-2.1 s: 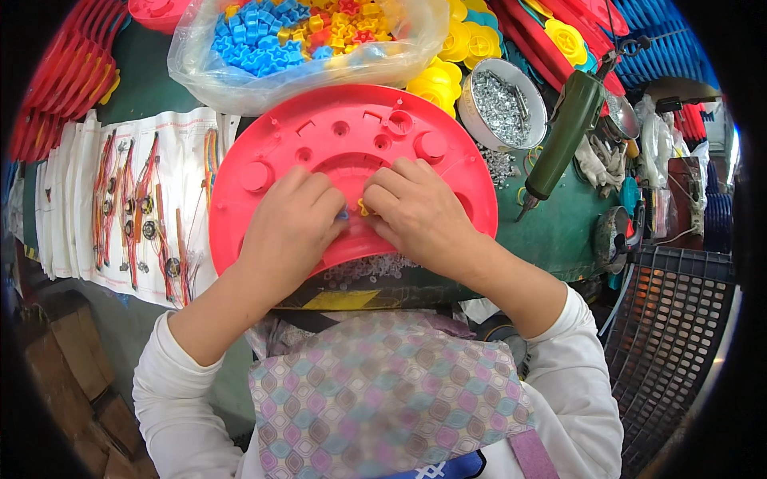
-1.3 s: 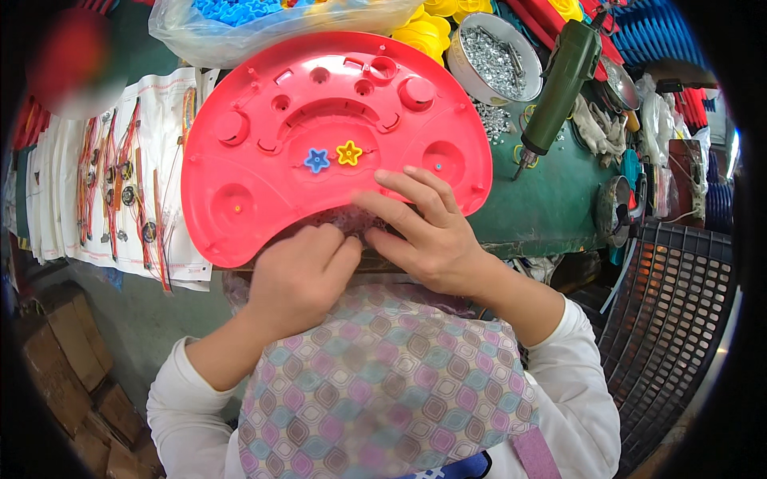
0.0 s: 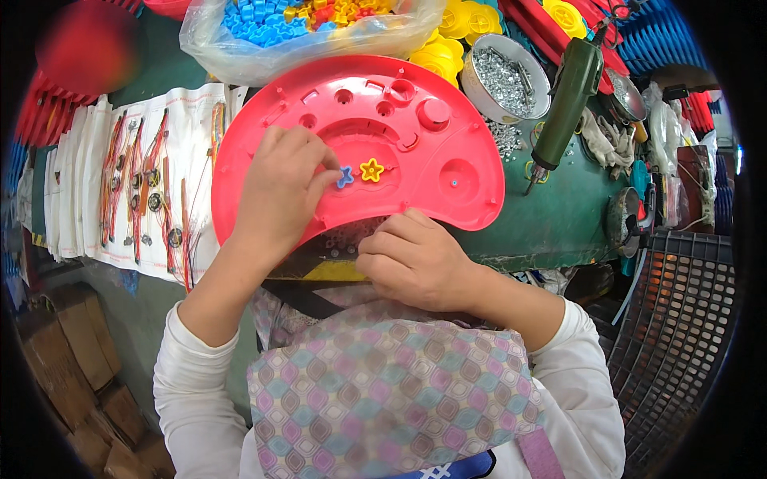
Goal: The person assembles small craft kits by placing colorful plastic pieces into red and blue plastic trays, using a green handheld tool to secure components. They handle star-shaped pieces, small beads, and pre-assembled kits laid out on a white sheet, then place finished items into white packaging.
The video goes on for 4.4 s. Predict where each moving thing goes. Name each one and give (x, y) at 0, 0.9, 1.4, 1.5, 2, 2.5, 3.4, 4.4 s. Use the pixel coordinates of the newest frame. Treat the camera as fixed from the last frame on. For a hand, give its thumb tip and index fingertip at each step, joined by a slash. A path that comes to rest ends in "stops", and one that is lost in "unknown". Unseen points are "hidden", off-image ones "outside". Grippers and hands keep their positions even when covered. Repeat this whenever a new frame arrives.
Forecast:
wired circuit board with speaker: (185, 222) (185, 222) (185, 222) (185, 222) (190, 212) (194, 205) (260, 160) (366, 172)
green electric screwdriver: (567, 104) (567, 104) (567, 104) (567, 104) (567, 104) (567, 104) (567, 104) (518, 187)
left hand: (329, 177)/(328, 167) (332, 172)/(332, 166) (331, 178)/(329, 165) (330, 177)/(330, 161) (198, 184)/(195, 173) (192, 212)/(186, 214) (259, 183)/(247, 180) (351, 179)/(345, 172)
right hand: (376, 276)/(366, 265) (386, 191)/(379, 177) (385, 175)/(382, 163) (381, 176)/(378, 166) (385, 170)/(385, 161) (384, 161)/(385, 139) (498, 145)/(506, 126) (576, 245)/(419, 125)

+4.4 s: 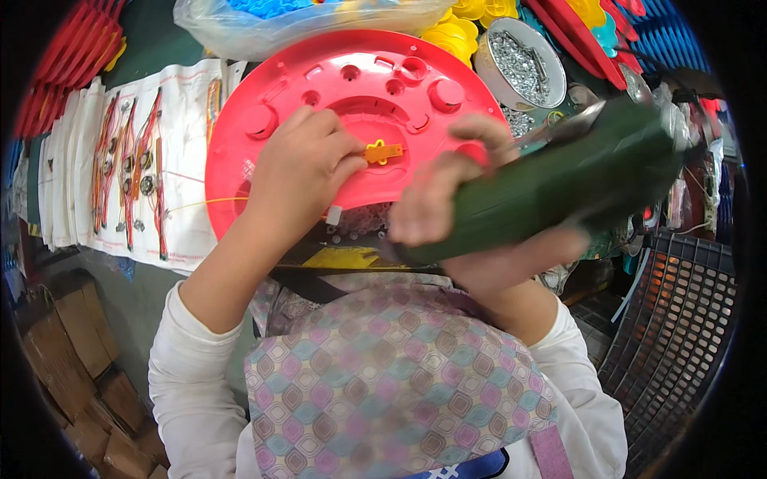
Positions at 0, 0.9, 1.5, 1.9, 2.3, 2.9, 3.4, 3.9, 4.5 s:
wired circuit board with speaker: (372, 153) (374, 158) (367, 161) (362, 160) (366, 157) (376, 152) (392, 148) hidden hidden
green electric screwdriver: (545, 182) (567, 143) (563, 152) (538, 142) (589, 132) (588, 257) (621, 255) (632, 209) (611, 182)
left hand: (356, 161)/(350, 153) (360, 171)/(362, 159) (355, 172)/(365, 132) (354, 168)/(368, 127) (355, 168)/(365, 132) (363, 166)/(360, 153) (404, 219)/(406, 204) (397, 188)/(398, 174) (392, 168)/(391, 158)
right hand: (602, 250)/(437, 107) (628, 226)/(506, 48) (598, 236)/(459, 59) (517, 221)/(422, 69) (617, 193)/(441, 43) (597, 336)/(520, 169) (644, 345)/(611, 145) (651, 320)/(595, 101) (640, 287)/(518, 78)

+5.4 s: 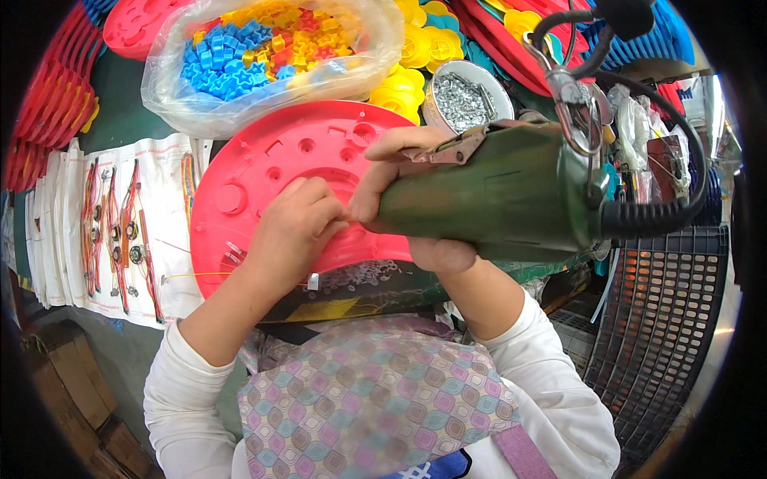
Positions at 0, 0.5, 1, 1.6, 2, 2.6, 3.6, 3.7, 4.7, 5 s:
wired circuit board with speaker: (345, 216) (306, 230) (296, 232) (280, 236) (314, 225) (328, 222) (327, 224) (328, 224) (303, 191) (303, 191)
green electric screwdriver: (485, 192) (458, 211) (386, 214) (440, 179) (445, 170) (547, 196) (579, 190) (578, 190) (580, 223) (582, 234)
left hand: (342, 225)/(340, 218) (306, 238)/(297, 222) (295, 234)/(300, 211) (281, 210)/(279, 197) (293, 205)/(281, 178) (336, 153)/(345, 133) (339, 148)/(356, 130) (340, 149)/(357, 130) (411, 231)/(411, 220) (409, 232)/(408, 223)
right hand: (485, 260)/(370, 142) (469, 318)/(339, 148) (352, 299)/(264, 158) (517, 232)/(338, 101) (416, 207)/(368, 122) (586, 221)/(498, 125) (590, 201)/(553, 145) (588, 200)/(550, 144) (624, 268)/(570, 157) (619, 284)/(569, 163)

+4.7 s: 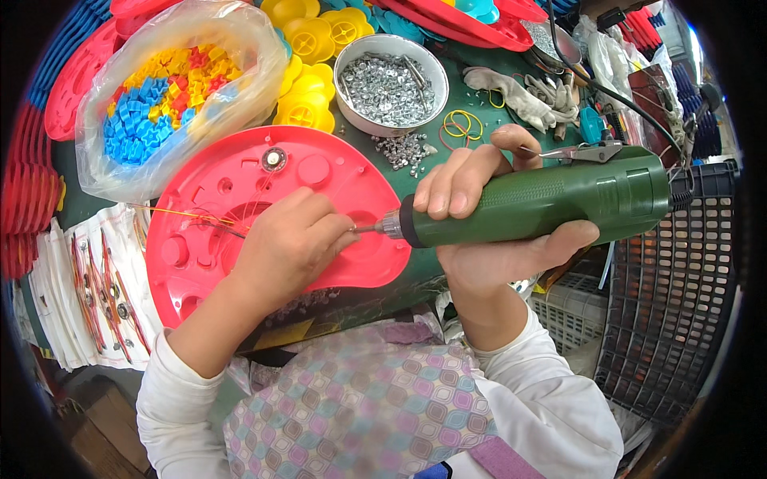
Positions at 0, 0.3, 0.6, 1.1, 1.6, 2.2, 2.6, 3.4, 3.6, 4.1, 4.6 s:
green electric screwdriver: (536, 201) (537, 219) (537, 227) (538, 264) (522, 252) (524, 267) (511, 262) (484, 228) (480, 227) (351, 293) (150, 363)
left hand: (350, 241)/(344, 230) (348, 242)/(341, 234) (351, 243)/(343, 236) (358, 259)/(350, 238) (342, 255)/(337, 234) (345, 253)/(344, 240) (349, 272)/(332, 253) (334, 290)/(331, 259) (333, 292)/(327, 271) (262, 285)/(249, 274) (213, 317)/(201, 310)
right hand: (612, 250)/(502, 114) (605, 277)/(496, 124) (599, 288)/(489, 131) (602, 336)/(494, 157) (565, 325)/(467, 163) (568, 345)/(476, 172) (542, 335)/(448, 169) (468, 300)/(366, 174) (541, 306)/(379, 137) (524, 383)/(246, 163) (224, 465)/(119, 279)

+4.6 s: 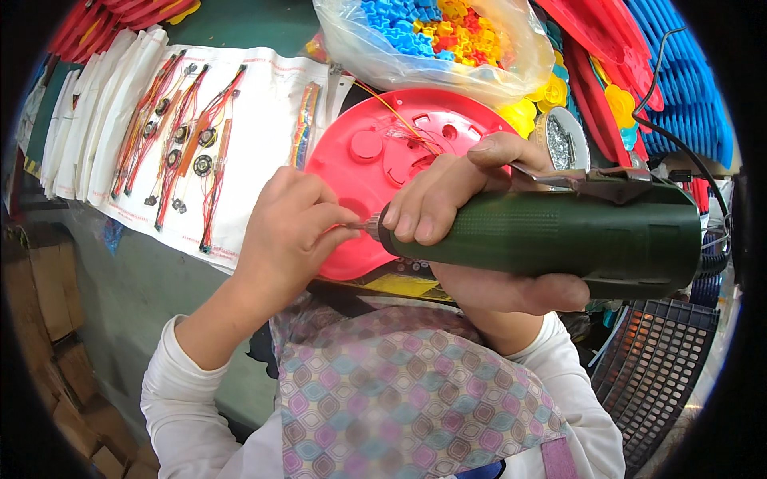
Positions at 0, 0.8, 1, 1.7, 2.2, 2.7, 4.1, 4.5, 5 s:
red plastic tray: (401, 174) (398, 174) (391, 180) (416, 202) stops
green electric screwdriver: (542, 234) (491, 214) (477, 190) (651, 229) (629, 194) (650, 212) (638, 188) (635, 188) (623, 180)
left hand: (347, 233)/(344, 218) (321, 220)/(303, 174) (317, 217)/(302, 174) (531, 141)/(541, 128) (525, 164)/(527, 159) (540, 153)/(545, 146) (483, 166)/(502, 148) (478, 166)/(498, 145) (472, 154)/(484, 144)
right hand: (583, 342)/(470, 132) (466, 281)/(371, 162) (443, 270)/(346, 150) (653, 196)/(656, 190) (621, 165)/(620, 157) (653, 192)/(648, 172) (649, 188)/(623, 136) (637, 181)/(616, 135) (601, 155)/(599, 130)

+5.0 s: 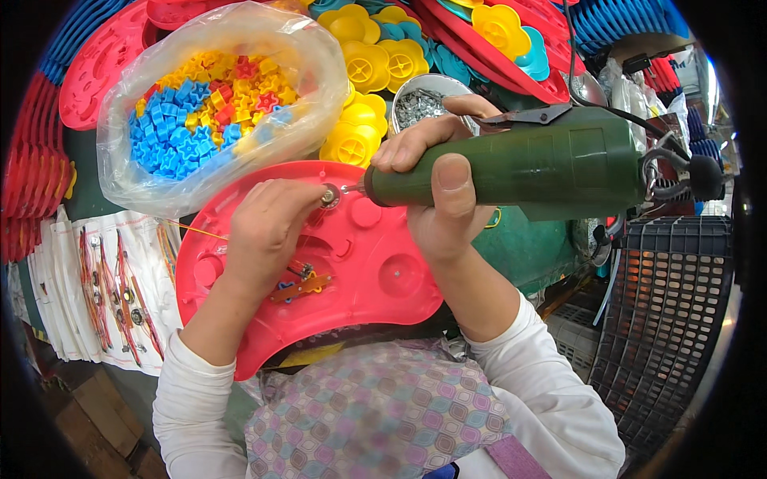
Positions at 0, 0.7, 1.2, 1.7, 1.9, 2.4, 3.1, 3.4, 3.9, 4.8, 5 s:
green electric screwdriver: (509, 165) (488, 145) (466, 153) (440, 153) (438, 155) (439, 148) (436, 146) (561, 194) (533, 163) (528, 175) (528, 175)
left hand: (317, 207)/(320, 193) (327, 211)/(317, 197) (317, 217)/(300, 199) (311, 216)/(303, 201) (315, 216)/(305, 201) (313, 216)/(302, 200) (313, 211)/(304, 199) (312, 210)/(305, 201) (225, 234)/(228, 223) (257, 243)/(285, 262) (262, 251)/(287, 269)
right hand: (433, 163)/(451, 97) (388, 171)/(389, 71) (415, 177)/(389, 80) (421, 171)/(394, 77) (424, 174)/(396, 76) (405, 163)/(388, 82) (351, 178)/(348, 88) (594, 197)/(527, 89) (559, 153)/(574, 136) (279, 253)/(264, 240) (275, 246)/(241, 242)

